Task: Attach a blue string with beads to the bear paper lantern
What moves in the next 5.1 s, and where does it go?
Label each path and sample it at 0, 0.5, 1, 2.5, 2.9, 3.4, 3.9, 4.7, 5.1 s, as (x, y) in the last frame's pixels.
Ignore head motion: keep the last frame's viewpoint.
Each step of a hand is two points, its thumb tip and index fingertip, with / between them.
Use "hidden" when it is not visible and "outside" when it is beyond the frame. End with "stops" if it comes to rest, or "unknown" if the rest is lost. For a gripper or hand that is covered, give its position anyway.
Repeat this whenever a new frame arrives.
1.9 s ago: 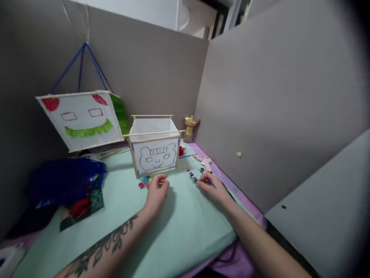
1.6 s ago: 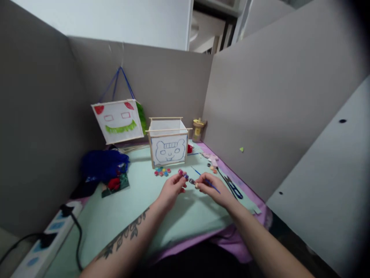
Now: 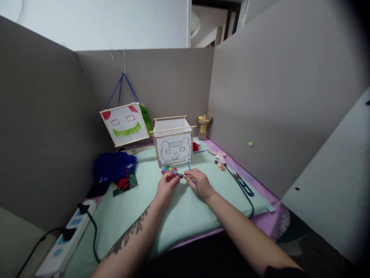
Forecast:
thin blue paintbrush: (193, 175) (188, 177) (188, 178) (188, 178) (188, 179) (187, 176) (185, 174) (188, 180) (188, 180)
left hand: (178, 177)/(174, 178) (181, 180)/(178, 179) (181, 179)/(178, 182) (182, 181)/(180, 183) (182, 180)/(180, 183) (183, 178)/(180, 180) (181, 179)/(180, 184) (183, 181)/(181, 188) (183, 181)/(181, 188)
right hand: (188, 177)/(184, 175) (184, 179)/(180, 177) (183, 178)/(182, 181) (184, 179)/(181, 180) (184, 179)/(181, 180) (183, 178)/(181, 178) (183, 180)/(179, 178) (183, 181)/(181, 183) (183, 181)/(182, 183)

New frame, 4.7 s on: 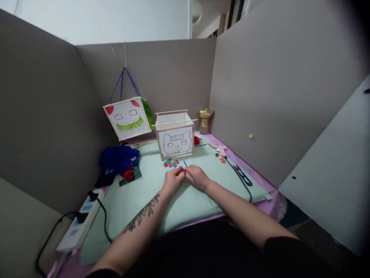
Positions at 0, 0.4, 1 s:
strip of small paint pots: (181, 170) (181, 169) (191, 164)
thin blue paintbrush: (189, 171) (190, 171) (203, 163)
left hand: (185, 172)/(183, 178) (185, 172)/(183, 178) (185, 172)/(184, 169)
right hand: (185, 172)/(183, 174) (185, 172)/(183, 174) (200, 166)/(196, 162)

